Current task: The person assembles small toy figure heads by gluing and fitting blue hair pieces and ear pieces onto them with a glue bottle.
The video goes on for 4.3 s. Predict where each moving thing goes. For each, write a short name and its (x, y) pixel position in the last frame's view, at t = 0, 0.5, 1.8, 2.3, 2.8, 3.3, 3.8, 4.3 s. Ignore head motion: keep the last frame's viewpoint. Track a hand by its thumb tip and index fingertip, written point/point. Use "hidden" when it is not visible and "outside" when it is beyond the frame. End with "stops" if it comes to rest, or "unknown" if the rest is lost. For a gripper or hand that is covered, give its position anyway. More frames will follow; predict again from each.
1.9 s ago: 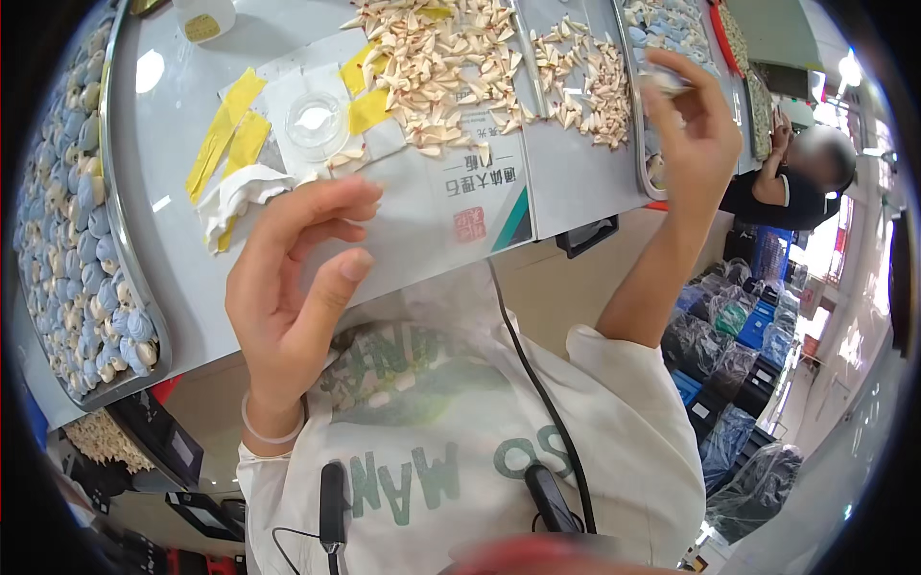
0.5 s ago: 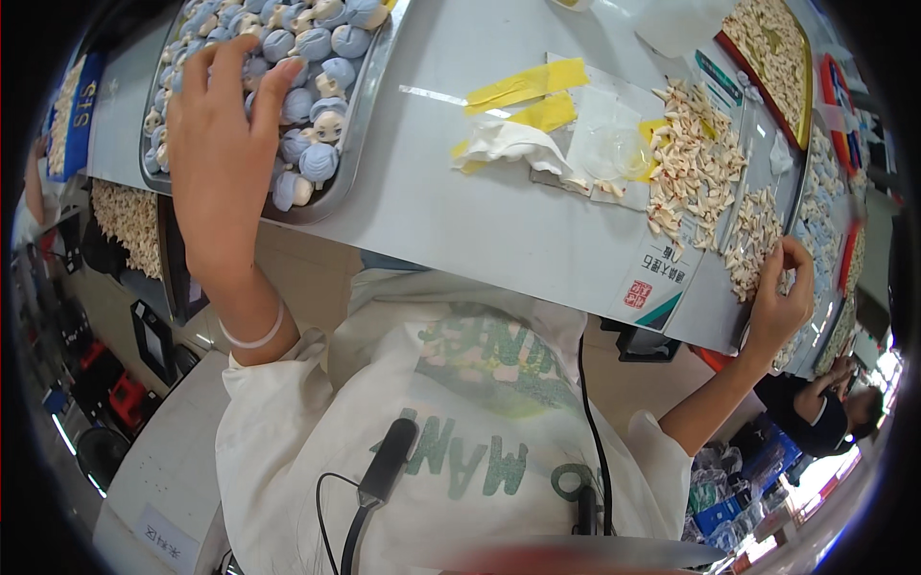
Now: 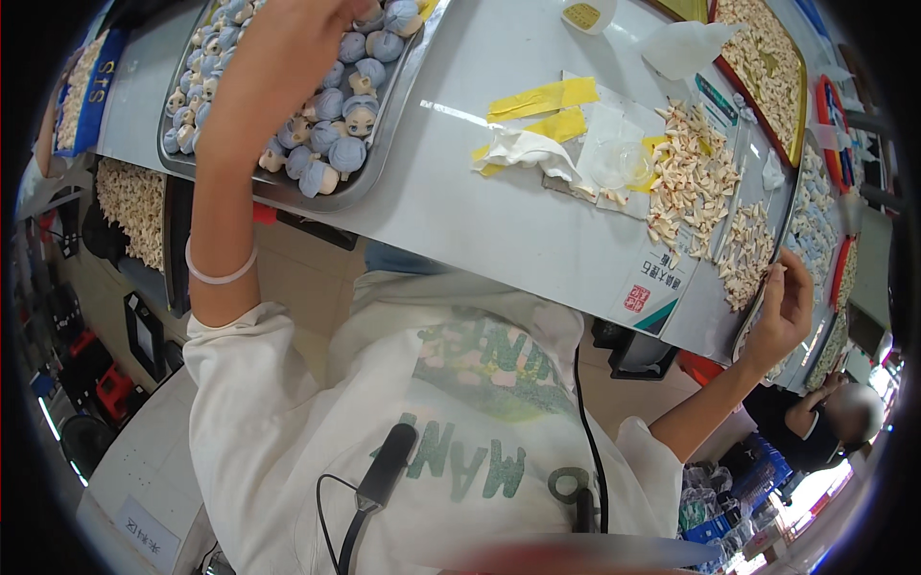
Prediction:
blue-haired doll head: hidden (486, 135) (590, 229) (584, 256) (580, 231) stops
pointed cream ear piece: (776, 263) (750, 230) (622, 266) (596, 261) (596, 244) (596, 241) (608, 232) (567, 214)
pointed cream ear piece: hidden hidden hidden hidden hidden (714, 182) (730, 227) (696, 166)
left hand: outside (476, 207)/(488, 149) (585, 284)/(605, 206) (580, 286)/(601, 222) (578, 277)/(588, 204) (586, 273)/(586, 197) (593, 261)/(578, 180) (584, 257)/(588, 203)
right hand: (777, 270)/(784, 257) (755, 239)/(769, 228) (612, 271)/(644, 256) (592, 257)/(621, 261) (695, 204)/(696, 173) (721, 198)/(724, 190) (731, 231)/(734, 209) (708, 172)/(717, 151)

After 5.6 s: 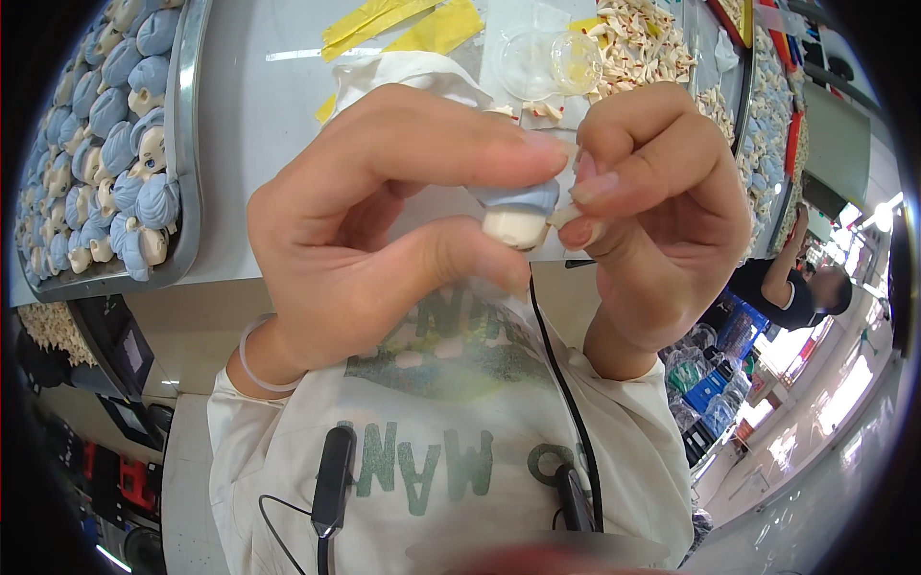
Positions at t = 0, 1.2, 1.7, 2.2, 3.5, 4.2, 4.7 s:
blue-haired doll head: (517, 211) (755, 179) hidden hidden hidden hidden hidden
blue-haired doll head: hidden hidden hidden hidden (297, 264) (513, 211) (515, 187)
pointed cream ear piece: hidden hidden hidden hidden (744, 192) (578, 56) (575, 81)
left hand: (522, 306)/(511, 162) (504, 225)/(514, 130) unknown
right hand: (542, 230)/(603, 197) (756, 179)/(761, 165) (760, 206)/(763, 193) (721, 178)/(724, 164) (752, 199)/(757, 185) (610, 60)/(617, 24) (608, 69)/(614, 46)

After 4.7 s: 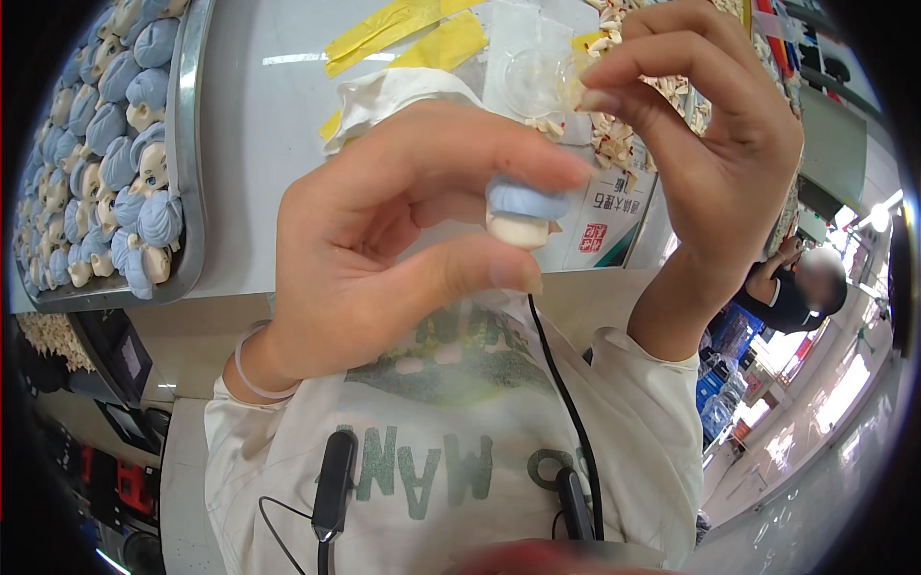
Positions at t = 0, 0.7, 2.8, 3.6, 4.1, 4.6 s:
blue-haired doll head: (522, 210) (526, 215) (505, 203) (512, 212) (510, 223) (512, 210)
pointed cream ear piece: (578, 98) (579, 261) (516, 219) (537, 223) (504, 207) (468, 191)
pointed cream ear piece: hidden hidden (751, 157) (754, 231) (713, 148) (581, 78)
left hand: (541, 319)/(539, 164) (532, 276)/(533, 152) (510, 239)/(522, 169) (518, 267)/(522, 161) (532, 288)/(519, 179) (527, 270)/(530, 173)
right hand: (611, 85)/(619, 65) (567, 271)/(618, 241) (759, 163)/(766, 149) (758, 246)/(762, 218) (729, 168)/(717, 132) (608, 86)/(616, 57)

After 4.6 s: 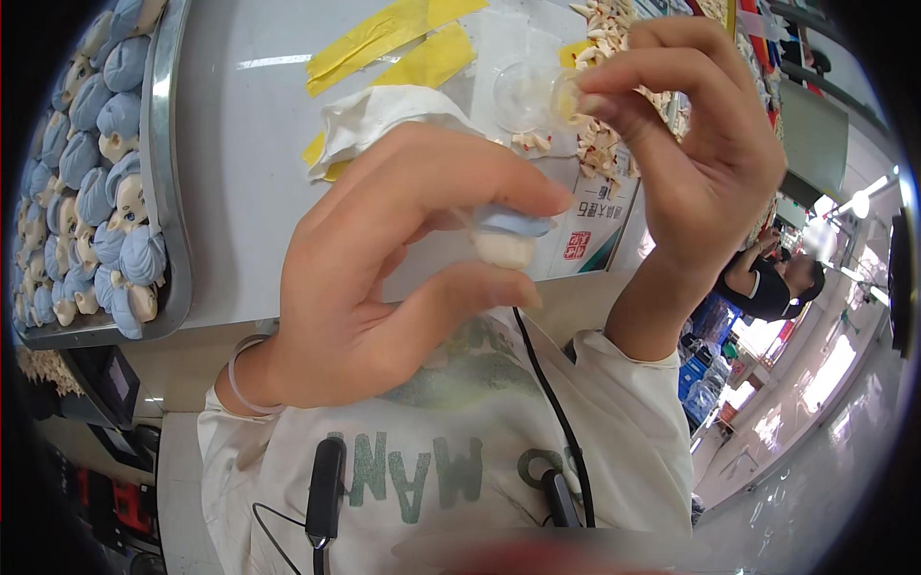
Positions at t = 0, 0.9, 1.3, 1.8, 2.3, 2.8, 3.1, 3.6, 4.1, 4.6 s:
blue-haired doll head: (508, 236) (515, 231) (516, 248) (516, 257) (552, 246) (732, 194) hidden hidden hidden hidden
pointed cream ear piece: (576, 96) (636, 138) (553, 248) (549, 250) (580, 264) hidden hidden hidden hidden hidden
left hand: (523, 294)/(527, 198) (542, 322)/(513, 160) (532, 347)/(505, 177) (524, 318)/(509, 195) (584, 305)/(504, 120) (493, 267)/(507, 183) unknown
right hand: (601, 103)/(613, 78) (621, 151)/(654, 125) (537, 268)/(578, 228) (516, 284)/(571, 250) (533, 273)/(598, 180) (731, 195)/(737, 178) (741, 212)/(749, 194) (706, 176)/(710, 169) (734, 182)/(737, 169) (735, 192)/(738, 185)

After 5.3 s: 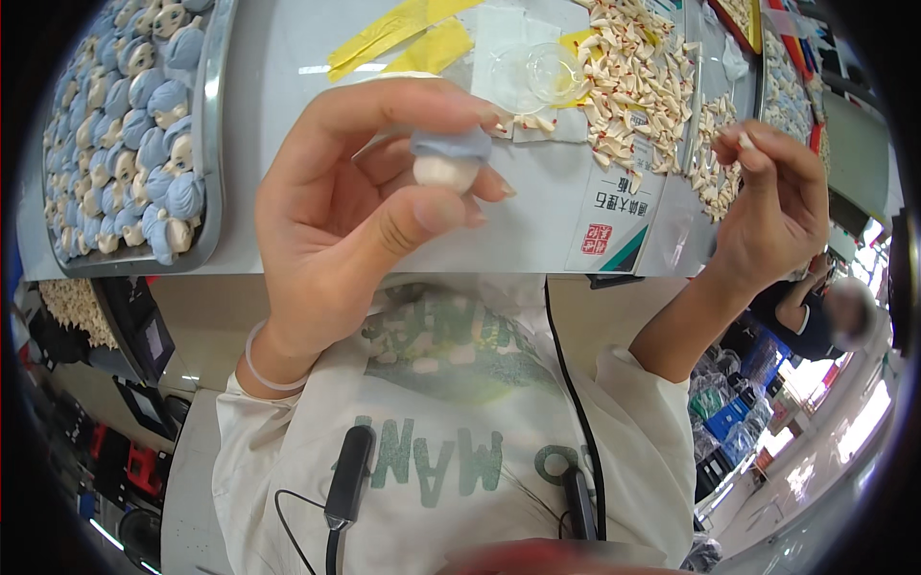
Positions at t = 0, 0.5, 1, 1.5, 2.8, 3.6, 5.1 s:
blue-haired doll head: (449, 158) (508, 202) (493, 192) (501, 192) (485, 176) (484, 182) (502, 180)
pointed cream ear piece: (745, 142) (574, 74) (545, 72) (565, 230) (521, 183) (520, 191) (464, 169)
pointed cream ear piece: hidden hidden hidden hidden (655, 96) (693, 114) (578, 99)
left hand: (457, 249)/(444, 109) (509, 256)/(509, 179) (508, 262)/(514, 163) (515, 284)/(508, 151) (509, 232)/(484, 126) (513, 238)/(487, 133) (491, 232)/(510, 147)
right hand: (748, 141)/(765, 134) (635, 54)/(649, 28) (589, 57)/(600, 25) (557, 234)/(594, 197) (679, 106)/(675, 91) (708, 124)/(706, 99) (606, 82)/(592, 59)

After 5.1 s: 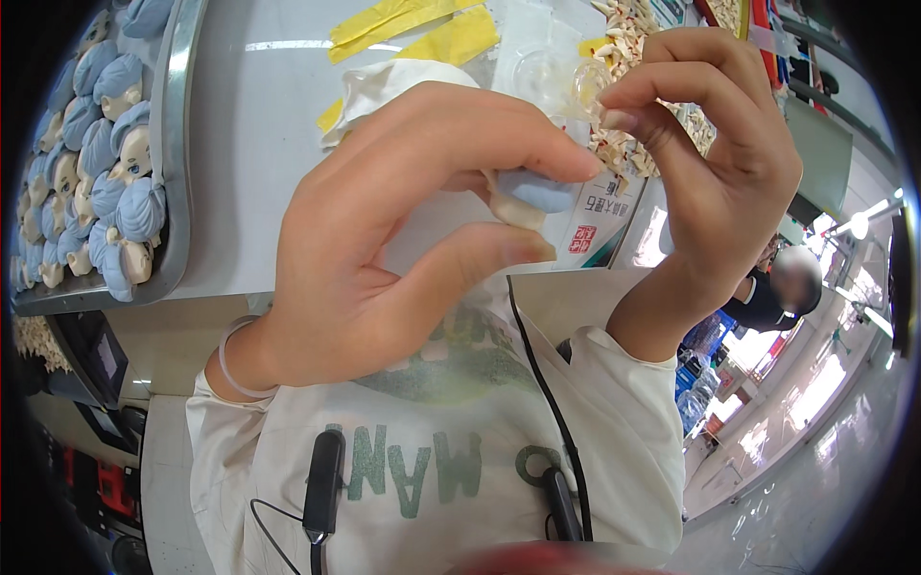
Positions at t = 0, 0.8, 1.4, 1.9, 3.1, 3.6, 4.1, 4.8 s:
blue-haired doll head: (531, 196) (523, 216) (530, 227) (568, 214) hidden hidden hidden hidden
pointed cream ear piece: (600, 112) (600, 235) (563, 224) hidden hidden hidden hidden hidden
left hand: (512, 247)/(546, 163) (539, 309)/(511, 125) (520, 311)/(512, 170) (558, 240)/(552, 120) unknown
right hand: (625, 97)/(628, 79) (594, 230)/(647, 202) (516, 252)/(581, 227) (552, 234)/(602, 179) (731, 231)/(736, 212) (725, 234)/(737, 216) (726, 234)/(735, 220) (740, 236)/(747, 225)

